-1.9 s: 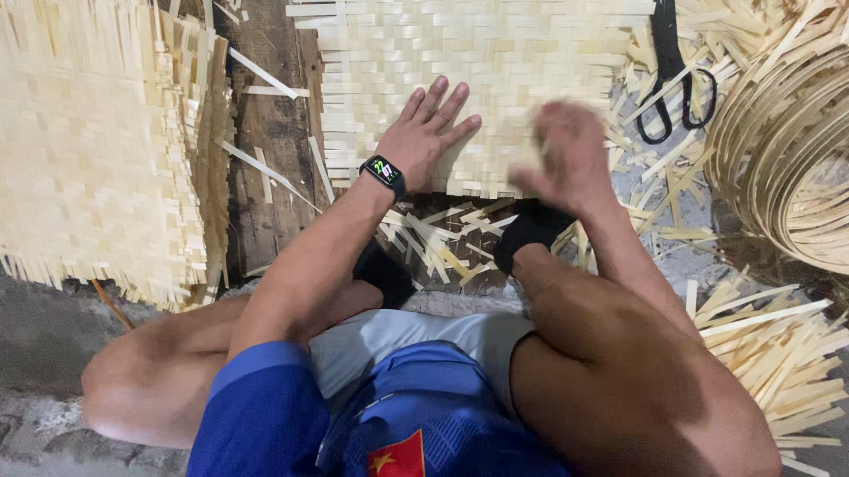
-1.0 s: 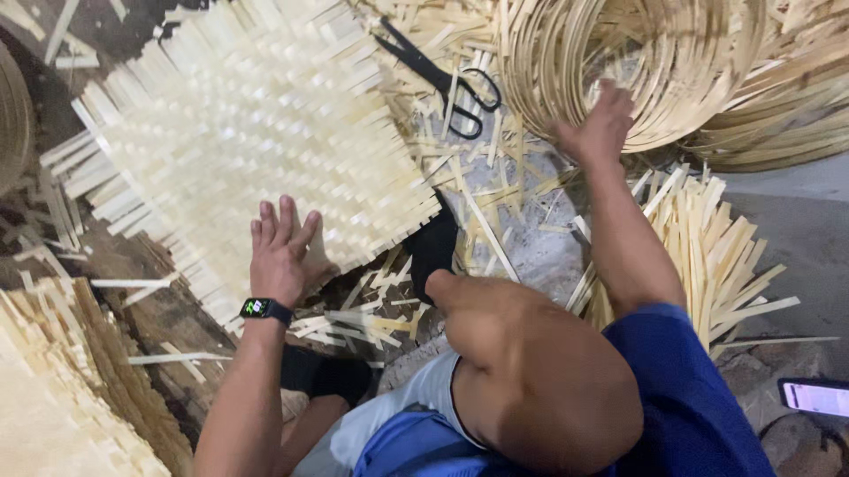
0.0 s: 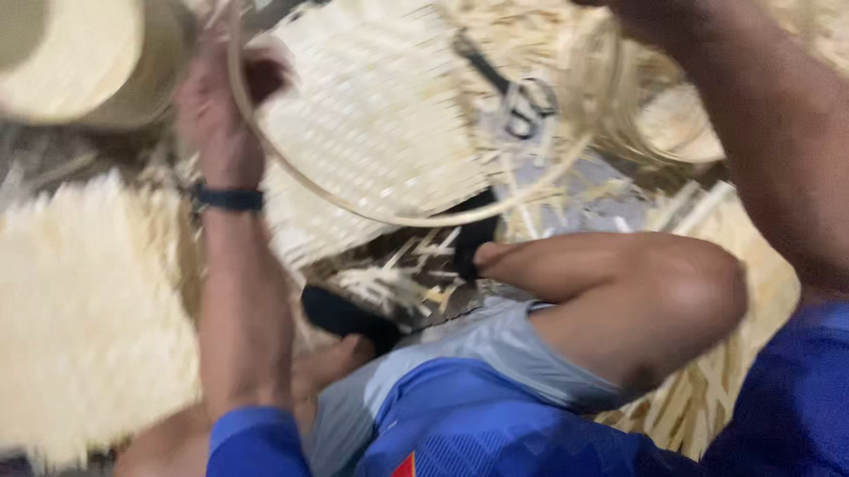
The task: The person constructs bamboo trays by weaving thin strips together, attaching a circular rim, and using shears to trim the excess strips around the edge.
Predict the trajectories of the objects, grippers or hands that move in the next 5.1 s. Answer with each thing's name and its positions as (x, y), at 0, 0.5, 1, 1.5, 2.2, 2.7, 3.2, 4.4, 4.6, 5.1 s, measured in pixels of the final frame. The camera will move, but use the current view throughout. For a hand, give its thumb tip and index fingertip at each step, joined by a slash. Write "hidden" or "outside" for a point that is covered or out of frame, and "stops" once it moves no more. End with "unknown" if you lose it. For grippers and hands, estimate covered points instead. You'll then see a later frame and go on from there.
woven bamboo mat: (365, 119) (365, 119) (365, 119) (365, 119) (365, 119) (365, 119) (347, 125) (364, 143) (367, 141) (363, 150)
bamboo rim hoop: (424, 73) (365, 128) (330, 112) (353, 142) (353, 140) (358, 141) (360, 129) (368, 146) (371, 146) (364, 152)
left hand: (219, 66)/(227, 37) (190, 130)/(231, 155) (193, 146)/(225, 157) (273, 176)/(254, 159) (278, 176)/(269, 172) (283, 179)/(274, 176) unknown
right hand: outside/(567, 30) outside/(453, 44) (427, 56)/(423, 41) (427, 110)/(422, 84) (424, 105)/(427, 101) (426, 110)/(430, 103) (352, 228)/(334, 190) (392, 63)/(405, 87) stops

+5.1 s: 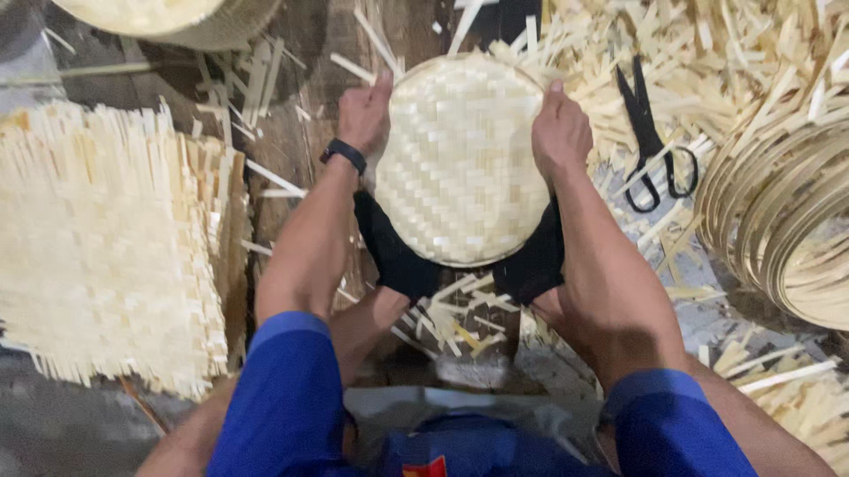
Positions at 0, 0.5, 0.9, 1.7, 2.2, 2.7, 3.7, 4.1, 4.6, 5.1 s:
woven bamboo mat: (464, 159) (475, 122) (461, 147) (475, 164) (478, 160) (479, 163) (475, 168) (478, 171) (476, 182) (476, 182)
bamboo rim hoop: (464, 159) (475, 125) (461, 148) hidden hidden hidden hidden hidden hidden hidden
long bamboo strips: hidden hidden hidden hidden hidden hidden hidden (541, 184) (763, 260) (489, 133)
left hand: (387, 80)/(381, 118) (304, 112)/(324, 116) (364, 136)/(365, 141) (363, 148)/(381, 154) (434, 162)/(393, 136) (488, 195)/(435, 145) (496, 201)/(437, 142) (490, 195)/(434, 138) (465, 216)/(398, 162) (355, 244)/(349, 243)
right hand: (556, 83)/(545, 108) (715, 99)/(740, 120) (564, 162)/(568, 166) (596, 165)/(572, 152) (615, 109)/(623, 99) (706, 71)/(712, 54) (756, 256)/(736, 275) (544, 247)/(555, 270) (729, 246)/(708, 234) (489, 170)/(512, 150)

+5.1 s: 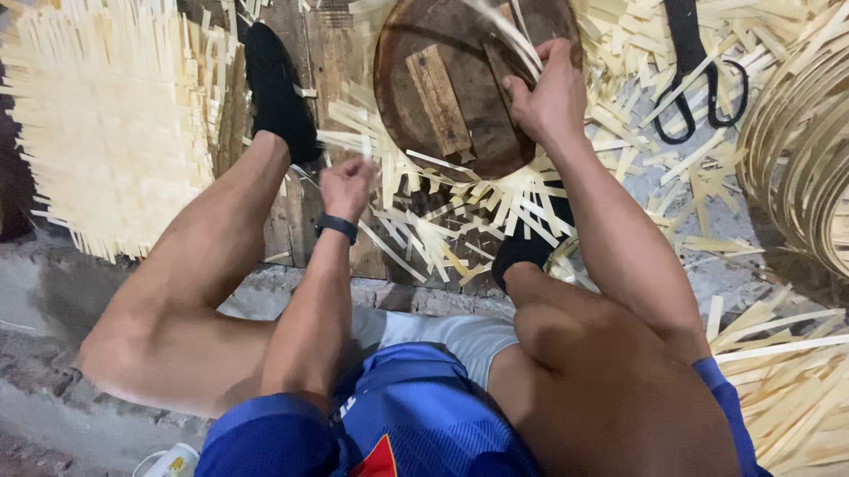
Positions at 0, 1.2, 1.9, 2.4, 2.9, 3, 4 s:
woven bamboo mat: (475, 80) (481, 82) (501, 72) (501, 72) (480, 68) (482, 68) (488, 44)
round wooden mold: (475, 77) (481, 78) (503, 71) (503, 71) (481, 67) (482, 68) (488, 44)
black shears: (690, 60) (690, 60) (690, 60) (690, 60) (690, 60) (690, 60) (623, 64)
long bamboo strips: (515, 33) (477, 124) (771, 160) (718, 417) hidden hidden hidden
left hand: (363, 161)/(360, 160) (450, 93)/(422, 54) (607, 148)/(620, 135) (540, 87)/(528, 42) (551, 54)/(457, 20) (546, 61)/(455, 21) (515, 114)/(521, 32)
right hand: (510, 80)/(540, 55) (554, 206)/(566, 203) (665, 216)/(653, 222) outside (677, 150)/(709, 124) (679, 133)/(712, 103) (630, 98)/(655, 106)

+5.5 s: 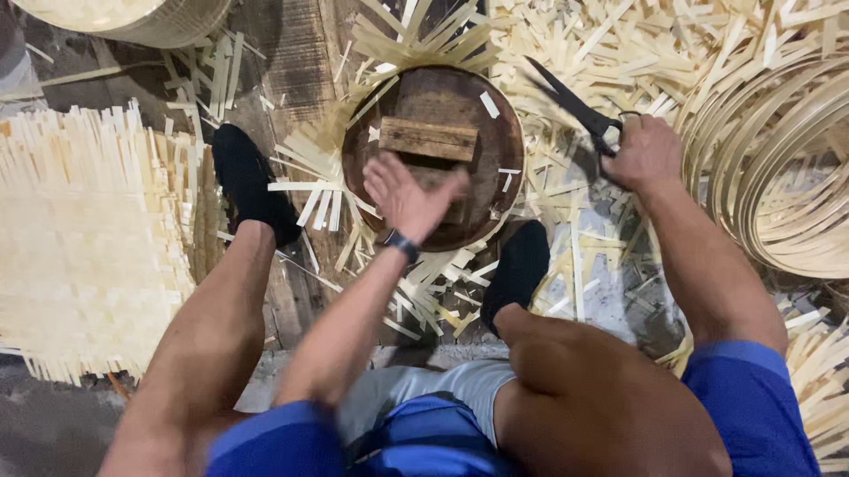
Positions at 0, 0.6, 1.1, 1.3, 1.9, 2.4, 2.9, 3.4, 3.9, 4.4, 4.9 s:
woven bamboo mat: (432, 159) (433, 173) (433, 172) (426, 174) (422, 175) (422, 176) (421, 178) stops
round wooden mold: (432, 159) (433, 173) (432, 171) (426, 173) (422, 175) (422, 176) (421, 177) (417, 179) stops
black shears: (594, 123) (547, 138) (530, 131) (551, 129) (545, 132) (527, 123) (536, 124) (517, 130) (496, 120) stops
left hand: (454, 185)/(411, 159) (485, 163)/(397, 138) (488, 188)/(416, 126) (479, 206)/(423, 127) (453, 207)/(454, 145) (441, 219)/(471, 174) (431, 218)/(467, 198) (479, 152)/(387, 158) (484, 183)/(399, 151) (477, 215)/(419, 145) (456, 240)/(430, 157)
right hand: (589, 148)/(628, 142) (544, 153)/(587, 148) (539, 143)/(575, 131) (570, 158)/(582, 147) (552, 153)/(581, 141) (554, 157)/(585, 138) (556, 153)/(587, 127) (530, 153)/(565, 141) (522, 136)/(553, 132) (532, 147)/(555, 124) (528, 139)/(560, 121)

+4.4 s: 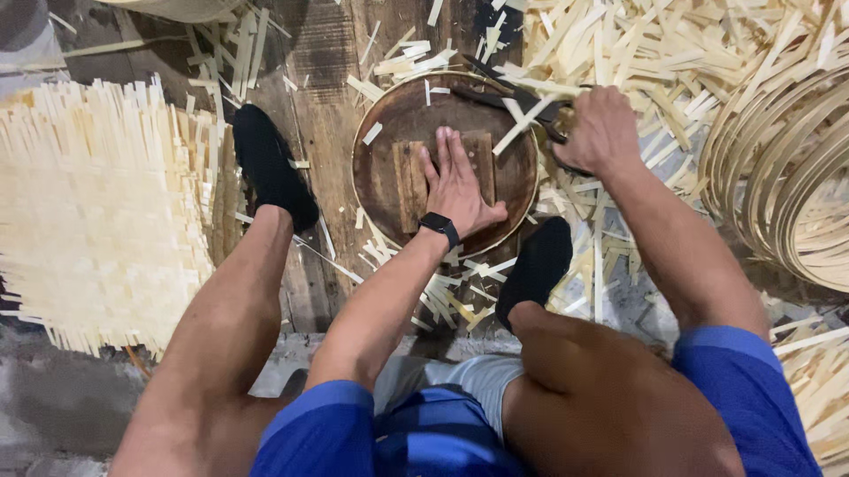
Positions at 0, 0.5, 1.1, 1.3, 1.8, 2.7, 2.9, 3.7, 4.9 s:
woven bamboo mat: (444, 166) (441, 170) hidden hidden hidden hidden hidden hidden (371, 33)
bamboo rim hoop: (444, 166) (441, 170) (439, 179) (438, 184) (439, 180) (433, 153) (432, 148) (440, 115) (367, 32)
round wooden mold: (444, 166) (441, 170) (439, 179) (438, 184) (439, 180) (432, 153) (431, 148) (440, 115) (558, 204)
black shears: (537, 109) (538, 110) (640, 94) (632, 55) stops
left hand: (503, 208)/(448, 132) (479, 232)/(458, 145) (471, 201)/(472, 156) (472, 94)/(465, 86) (501, 109)/(482, 102) (363, 75)/(355, 76) (347, 151)/(352, 156) (398, 191)/(388, 194) (229, 52)/(246, 47)
right hand: (564, 140)/(590, 117) (560, 130)/(596, 113) (629, 141)/(678, 123) (563, 178)/(573, 174) (524, 179)/(532, 192) (514, 175)/(523, 169) (512, 169)/(517, 166) (526, 152)/(529, 160) (609, 195)/(564, 187)

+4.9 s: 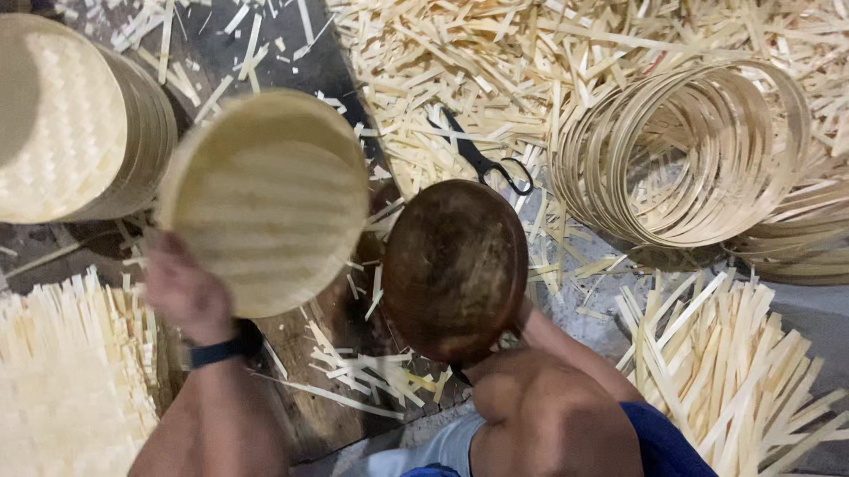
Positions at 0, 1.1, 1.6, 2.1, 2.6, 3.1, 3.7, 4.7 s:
woven bamboo mat: (265, 203) (340, 208) (145, 120) (27, 151) (40, 157) (95, 180) hidden hidden
bamboo rim hoop: (265, 203) (336, 209) (144, 121) (28, 151) (43, 156) hidden hidden hidden
round wooden mold: (455, 272) (362, 299) (346, 228) stops
woven bamboo mat: (66, 384) (66, 384) (66, 384) (66, 384) (66, 384) (20, 462) (32, 463) hidden
left hand: (162, 243)/(177, 237) (429, 246)/(413, 218) (157, 198)/(161, 191) (90, 190)/(78, 163) (71, 228)/(58, 193) (168, 416)/(150, 425) (176, 438)/(147, 442) unknown
right hand: (490, 252)/(456, 258) (442, 271)/(441, 273) (436, 259)/(430, 264) (432, 257)/(429, 263) (434, 258)/(432, 264) (432, 255)/(432, 260) (434, 257)/(433, 262) (439, 245)/(434, 248)

